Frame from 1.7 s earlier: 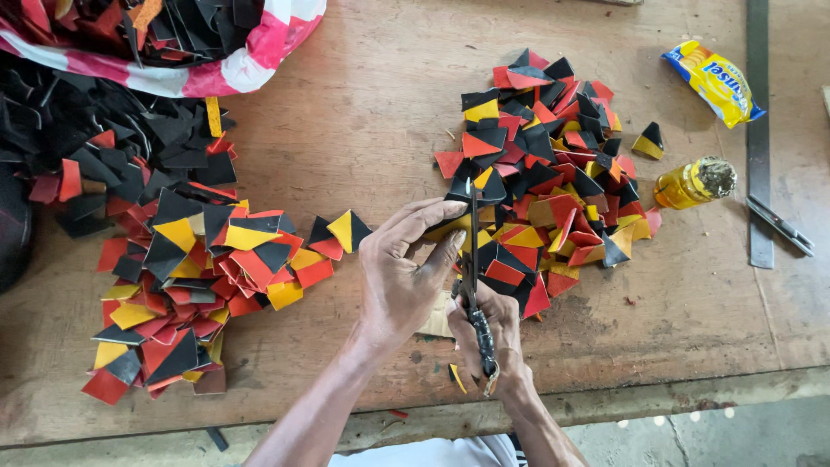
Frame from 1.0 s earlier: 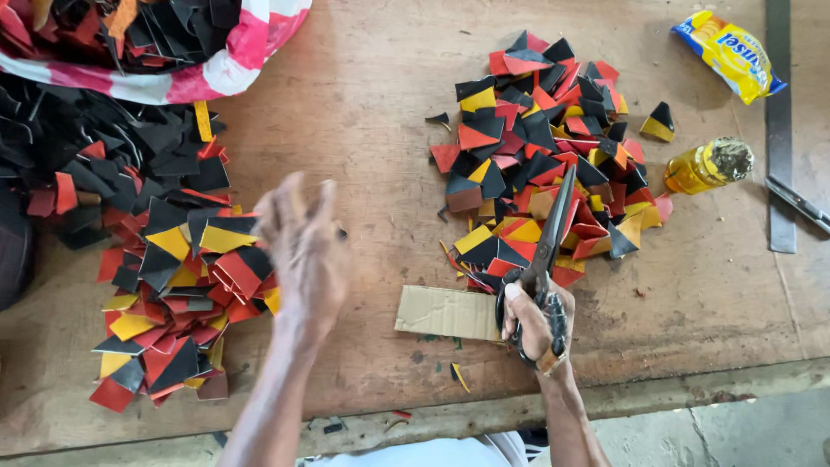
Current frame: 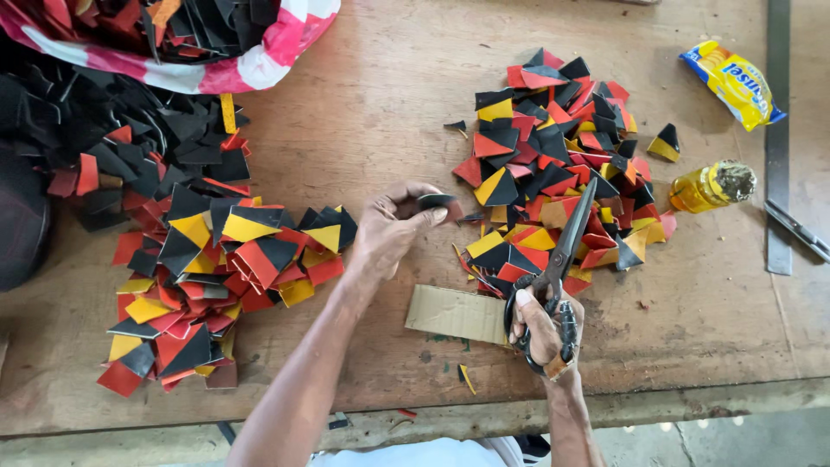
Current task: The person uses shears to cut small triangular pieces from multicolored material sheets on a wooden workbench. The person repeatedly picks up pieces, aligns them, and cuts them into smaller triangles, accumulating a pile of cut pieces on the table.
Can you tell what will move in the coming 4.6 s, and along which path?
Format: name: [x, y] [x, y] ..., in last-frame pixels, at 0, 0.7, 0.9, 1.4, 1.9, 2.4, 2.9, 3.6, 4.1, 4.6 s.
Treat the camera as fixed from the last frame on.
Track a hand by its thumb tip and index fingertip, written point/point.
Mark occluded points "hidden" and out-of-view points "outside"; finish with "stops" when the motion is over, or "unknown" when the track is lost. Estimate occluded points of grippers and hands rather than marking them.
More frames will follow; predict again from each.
large black-handled shears: [551, 276] [538, 260] [538, 258] [538, 258] [516, 270] [526, 274] [543, 271] [557, 263] stops
cardboard strip: [458, 314] [458, 314] [458, 314] [458, 314] [458, 314] [458, 314] [458, 314] [474, 319] stops
brown and black piece: [440, 205] [439, 204] [434, 201] [437, 205] [442, 211] [446, 240] [430, 303] [448, 314] [455, 327] [457, 322]
left hand: [444, 211]/[440, 193] [431, 204]/[423, 180] [425, 201]/[422, 179] [415, 183]/[419, 188] [428, 202]/[424, 194] [437, 228]/[443, 219] [431, 323]/[424, 305] [445, 348]/[445, 326] [452, 357]/[449, 307] [450, 352]/[443, 279]
right hand: [524, 295]/[525, 306] [508, 277]/[512, 283] [510, 279]/[514, 285] [508, 281]/[512, 287] [489, 291]/[492, 298] [500, 296]/[502, 303] [513, 293]/[517, 296] [522, 294]/[525, 302] stops

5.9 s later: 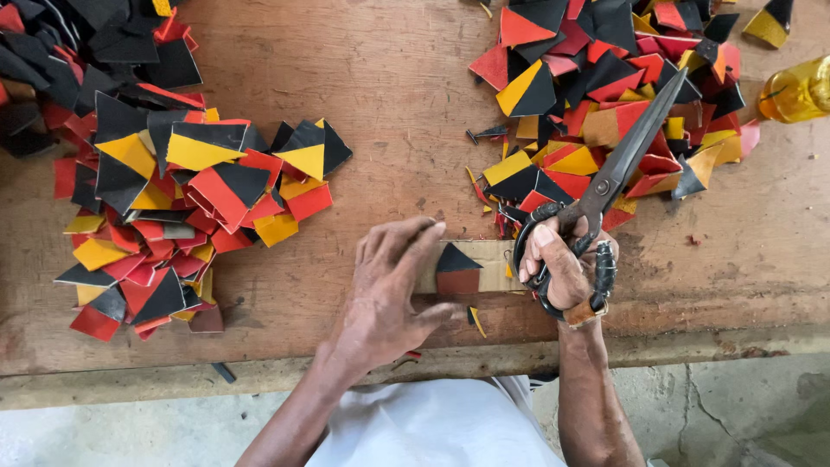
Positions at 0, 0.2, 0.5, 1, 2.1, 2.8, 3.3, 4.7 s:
large black-handled shears: [600, 189] [601, 190] [602, 187] [618, 214] [619, 220] [626, 213] [625, 217] [653, 230]
cardboard strip: [475, 266] [464, 266] [474, 261] [471, 263] [481, 295] stops
brown and black piece: [456, 270] [456, 270] [460, 266] [456, 266] [330, 192] [302, 177] stops
black piece with yellow band: [512, 175] [512, 175] [512, 175] [512, 175] [512, 175] [528, 178] [467, 162] [416, 163]
left hand: [453, 311]/[440, 232] [448, 301]/[443, 243] [448, 296]/[449, 262] [442, 298]/[444, 261] [349, 207]/[348, 175] [513, 198]/[537, 153] [452, 149]/[472, 137] [399, 155]/[391, 131]
right hand: [546, 231]/[547, 238] [546, 230]/[546, 236] [548, 229]/[548, 234] [554, 245]/[551, 259] [558, 241]/[559, 253] [563, 238]/[562, 249] [557, 241]/[559, 247] [589, 248]/[587, 254]

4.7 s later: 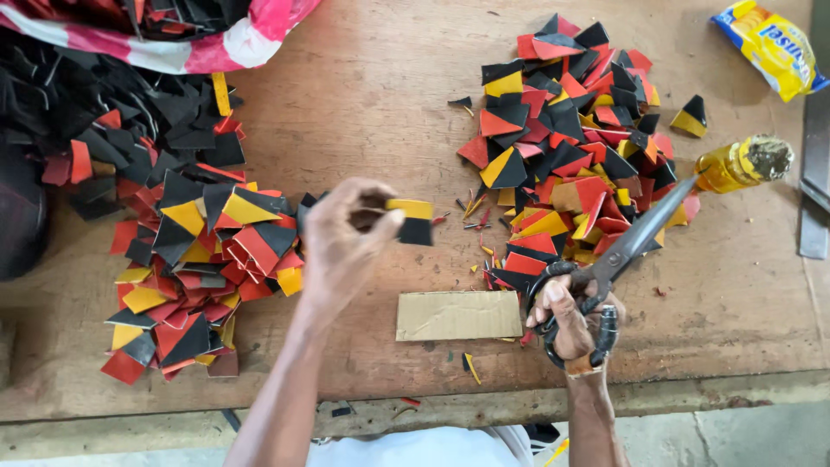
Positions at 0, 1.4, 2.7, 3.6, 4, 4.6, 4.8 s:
large black-handled shears: [604, 270] [609, 269] [607, 266] [611, 261] [612, 258] [613, 255] [620, 253]
black piece with yellow band: [410, 221] [255, 162] stops
red and black piece: [521, 270] [475, 241] [469, 247] [470, 317] [451, 320] stops
red and black piece: [532, 248] [464, 208] [486, 234] stops
left hand: [397, 212]/[390, 194] [471, 247]/[474, 221] [464, 251]/[466, 226] [456, 322]/[456, 306] [451, 352]/[443, 280] [444, 360]/[442, 273] [444, 360]/[434, 280]

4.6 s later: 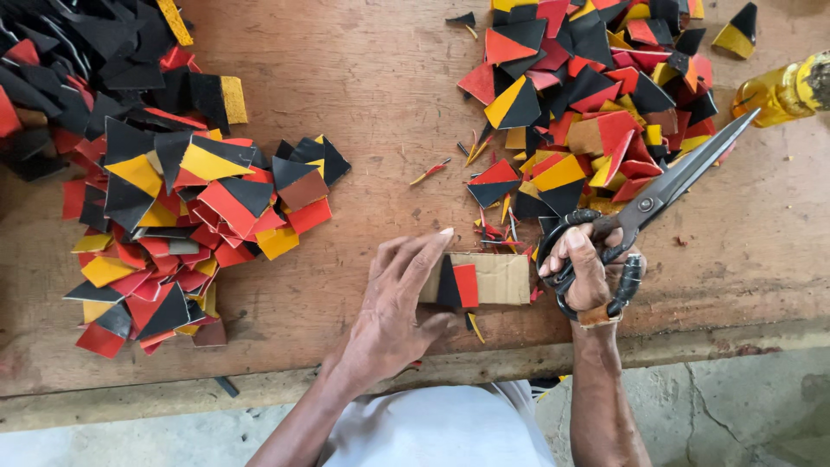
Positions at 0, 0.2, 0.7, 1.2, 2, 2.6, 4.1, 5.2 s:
large black-handled shears: [642, 206] [650, 204] [662, 228] [531, 269] [488, 250] [488, 250] [620, 227] [627, 217]
cardboard strip: [477, 279] [467, 279] [475, 282] [458, 269] [458, 269] [458, 269] [481, 255] [463, 266]
red and black piece: [456, 284] [456, 283] [460, 287] [453, 216] [461, 185] [469, 187] [285, 173] [285, 173]
red and black piece: [493, 183] [493, 183] [493, 183] [493, 183] hidden hidden [467, 240] [444, 273]
left hand: [449, 324]/[447, 231] [449, 324]/[437, 240] [461, 309]/[439, 282] [436, 243]/[423, 199] [462, 204]/[458, 164] [475, 204]/[474, 172] [464, 235]/[467, 214] [437, 315]/[449, 245]
right hand: [578, 232]/[575, 245] [583, 233]/[581, 245] [588, 256]/[587, 266] [497, 320]/[500, 305] [458, 286]/[467, 290] [465, 271]/[478, 290] [576, 250]/[574, 260] [578, 247]/[573, 256]

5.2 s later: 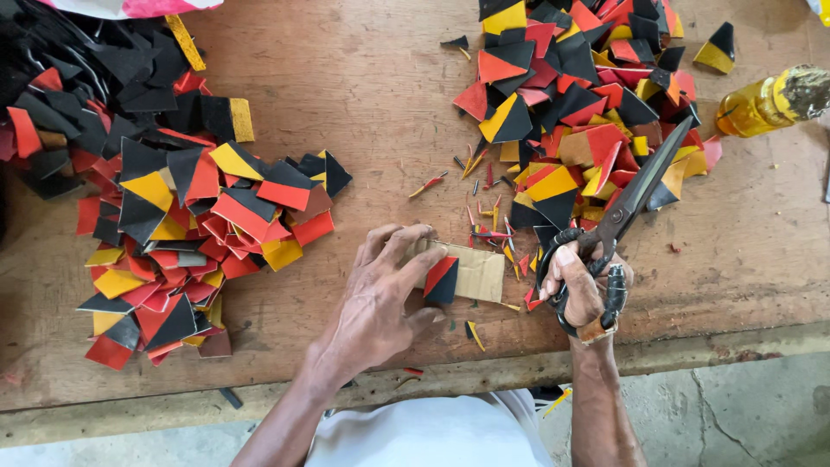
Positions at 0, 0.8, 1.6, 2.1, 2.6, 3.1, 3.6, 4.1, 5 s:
large black-handled shears: [613, 221] [611, 220] [623, 221] [615, 202] [614, 206] [626, 218] [600, 230] [578, 226] [579, 224]
cardboard strip: [456, 270] [450, 258] stops
red and black piece: [440, 280] [275, 145] stops
yellow piece with black triangle: [552, 195] [552, 195] [529, 197] [491, 202] [458, 214] [429, 252] [432, 255] [431, 255] [443, 249]
crimson and black piece: hidden hidden [546, 234] [526, 217] [521, 218] [515, 214] stops
left hand: [433, 319]/[443, 250] [348, 203]/[287, 116] [512, 193]/[523, 172] [490, 207]/[485, 185] [459, 225]/[450, 196] [425, 259]/[425, 229] [426, 267]/[420, 223] [427, 284]/[424, 227] [431, 255]/[430, 236]
right hand: [568, 251]/[564, 260] [566, 249]/[565, 260] [574, 251]/[571, 259] [569, 236]/[560, 232] [564, 231]/[561, 228] [568, 247]/[561, 243] [548, 268]/[541, 273] [534, 269]/[532, 278] [535, 266]/[532, 278]

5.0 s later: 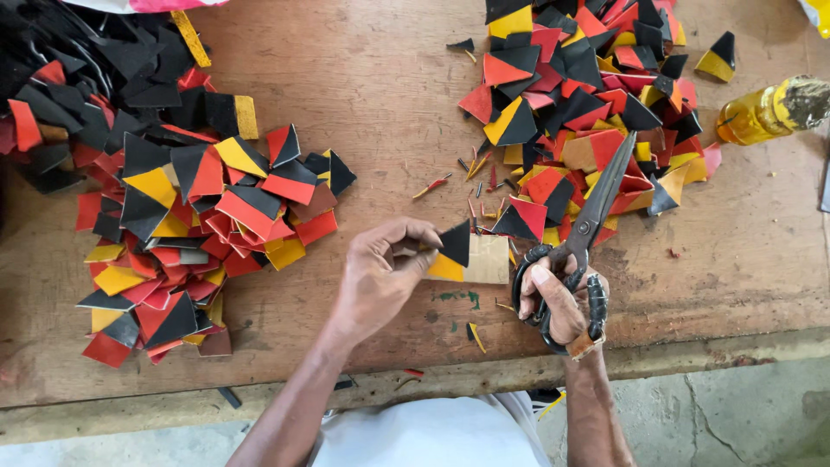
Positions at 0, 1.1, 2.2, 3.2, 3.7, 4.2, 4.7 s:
large black-handled shears: [584, 230] [531, 249] [579, 219] [582, 220] [581, 219] stops
cardboard strip: [459, 258] [459, 258] [459, 256] [462, 256] [463, 255] [444, 247] [444, 247]
yellow piece with black triangle: [449, 252] [442, 205] [443, 263] [441, 260] stops
left hand: [438, 257]/[438, 239] [445, 217]/[436, 171] [437, 303]/[439, 210] [439, 296]/[435, 224] [436, 295]/[437, 240] [362, 236]/[337, 199] [350, 220]/[350, 199]
right hand: [539, 270]/[535, 282] [494, 293]/[492, 285] [546, 264]/[539, 271] [546, 262]/[539, 271] [545, 261]/[538, 272] [545, 258]/[540, 271] [545, 253]/[538, 266]

